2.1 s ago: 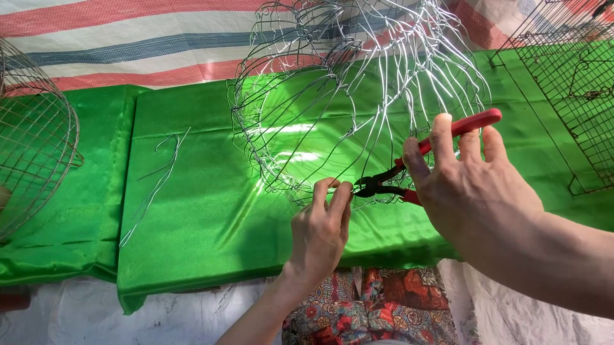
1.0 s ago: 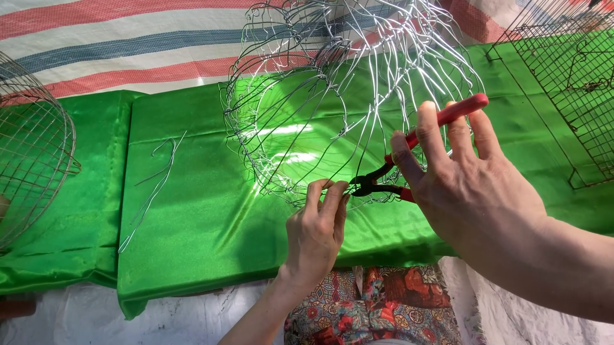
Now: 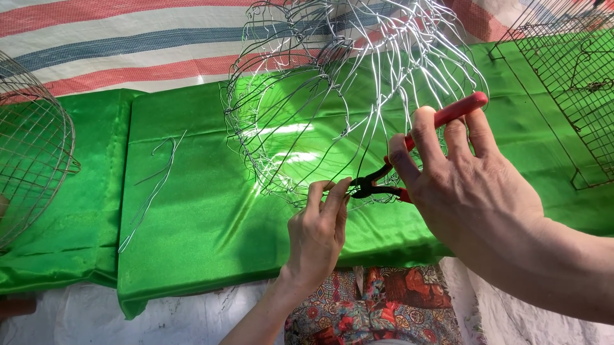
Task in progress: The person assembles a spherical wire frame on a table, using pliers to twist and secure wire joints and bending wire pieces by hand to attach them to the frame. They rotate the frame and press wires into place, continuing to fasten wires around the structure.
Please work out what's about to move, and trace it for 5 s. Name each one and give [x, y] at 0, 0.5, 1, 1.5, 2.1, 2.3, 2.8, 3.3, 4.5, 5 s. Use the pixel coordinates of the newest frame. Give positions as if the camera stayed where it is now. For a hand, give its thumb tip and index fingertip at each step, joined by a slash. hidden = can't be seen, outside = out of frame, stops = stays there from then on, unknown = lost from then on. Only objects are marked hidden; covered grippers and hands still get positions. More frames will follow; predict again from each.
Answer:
right hand: [438, 179]/[403, 138] [413, 187]/[402, 134] [422, 174]/[411, 138] [416, 177]/[405, 137] [430, 165]/[409, 141] [433, 156]/[412, 142] [426, 155]/[416, 145] [429, 170]/[409, 130] [429, 165]/[409, 137] [428, 164]/[411, 137]

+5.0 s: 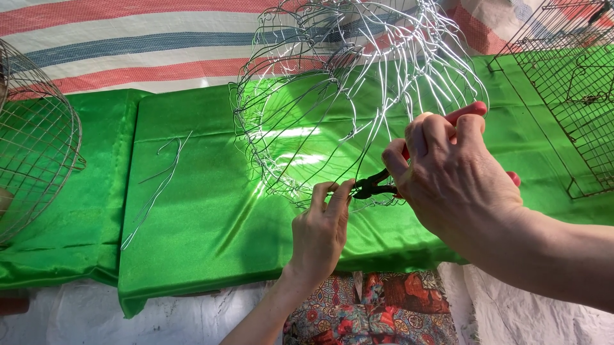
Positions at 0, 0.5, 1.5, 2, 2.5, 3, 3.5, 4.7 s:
red-handled pliers: [387, 176] [386, 176] [395, 165] [554, 121] [514, 124] [495, 138] [495, 137] [498, 171]
left hand: [345, 203]/[351, 178] [344, 202]/[349, 178] [353, 203]/[350, 179] [320, 217]/[315, 209] [325, 219]/[325, 212] [322, 218]/[325, 207] [319, 219]/[323, 203] [275, 202]/[265, 191]
right hand: [432, 167]/[416, 141] [428, 164]/[417, 139] [446, 164]/[406, 124] [555, 122]/[563, 98] [509, 131]/[521, 125] [481, 146]/[503, 133] [485, 149]/[504, 132] [492, 182]/[510, 161]

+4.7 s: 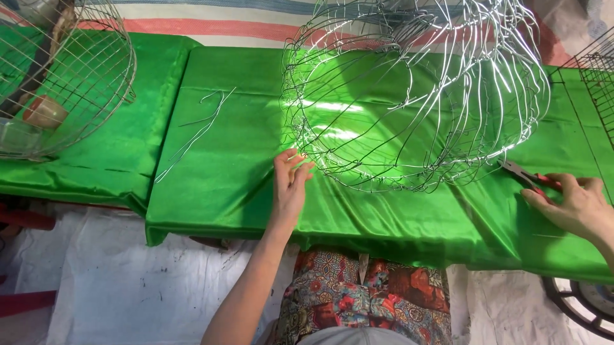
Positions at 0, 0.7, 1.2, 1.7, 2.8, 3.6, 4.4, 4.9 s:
spherical silver wire frame: [417, 81] [413, 79] [411, 73] [411, 65] [414, 58] [416, 60] [417, 63] [409, 58]
left hand: [307, 164]/[299, 153] [286, 144]/[289, 136] [296, 144]/[297, 134] [340, 146]/[329, 130] [357, 136]/[340, 140] [369, 135]/[345, 144] [346, 147]/[331, 126] [347, 153]/[335, 127]
right hand: [528, 193]/[551, 177] [530, 9]/outside [505, 33]/[523, 3] [517, 15]/outside [373, 129]/[379, 119] [380, 129]/[374, 118] [397, 109]/[378, 74] [390, 111]/[378, 80]

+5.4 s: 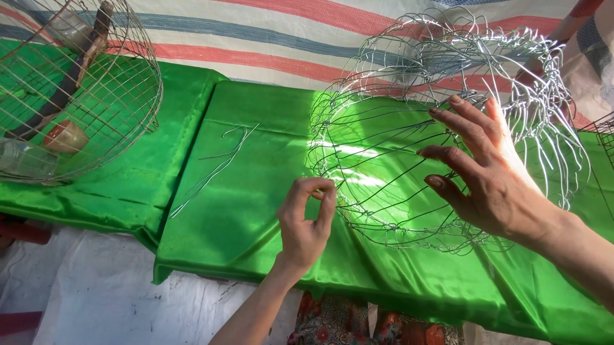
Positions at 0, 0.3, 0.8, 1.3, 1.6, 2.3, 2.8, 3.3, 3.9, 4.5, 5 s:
left hand: [331, 194]/[331, 188] [322, 207]/[326, 197] [347, 217]/[341, 206] [346, 218]/[342, 208] [333, 216]/[327, 199] [333, 202]/[332, 179] [354, 222]/[336, 181] [341, 218]/[325, 178] [331, 198]/[329, 182] [334, 202]/[343, 186] [333, 201]/[339, 186]
right hand: [429, 179]/[424, 153] [423, 188]/[410, 157] [419, 191]/[418, 166] [418, 193]/[425, 176] [416, 193]/[426, 175] [413, 193]/[422, 174] [413, 196]/[425, 176] [411, 197]/[420, 169] [426, 190]/[437, 163] [446, 205]/[449, 176] [439, 205]/[446, 175]

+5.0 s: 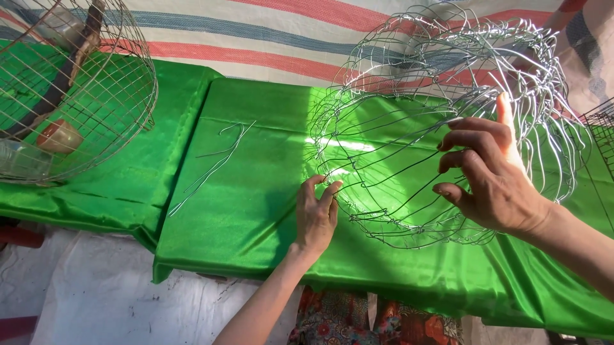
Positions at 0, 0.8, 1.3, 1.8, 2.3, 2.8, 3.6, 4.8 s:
left hand: [332, 196]/[338, 181] [397, 223]/[365, 184] [394, 220]/[366, 187] [393, 221]/[366, 189] [374, 211]/[346, 166] [378, 215]/[354, 172] [339, 179]/[331, 159] [321, 161]/[331, 159]
right hand: [439, 195]/[445, 166] [438, 197]/[441, 168] [431, 197]/[425, 160] [429, 195]/[425, 163] [427, 186]/[425, 145] [430, 185]/[425, 145] [429, 183]/[426, 149] [429, 184]/[426, 150]

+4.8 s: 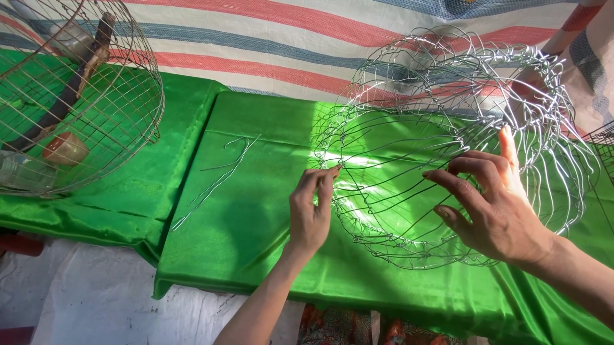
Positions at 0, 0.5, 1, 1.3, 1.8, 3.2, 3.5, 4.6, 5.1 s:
spherical silver wire frame: [453, 147] [463, 149] [472, 152] [474, 153] [470, 152] [461, 152] [472, 160] [477, 161] [479, 144]
left hand: [327, 180]/[337, 178] [338, 164]/[346, 161] [341, 165]/[346, 170] [344, 168]/[350, 167] [343, 170]/[346, 166] [338, 154]/[342, 155] [339, 156]/[343, 156] [351, 158]/[352, 160] [389, 201]/[402, 202]
right hand: [437, 206]/[434, 173] [433, 209]/[434, 172] [432, 211]/[435, 174] [433, 208]/[434, 173] [431, 206]/[431, 172] [513, 219]/[515, 196] [601, 103]/[576, 112] [581, 80]/[554, 123] [586, 34]/[558, 45]

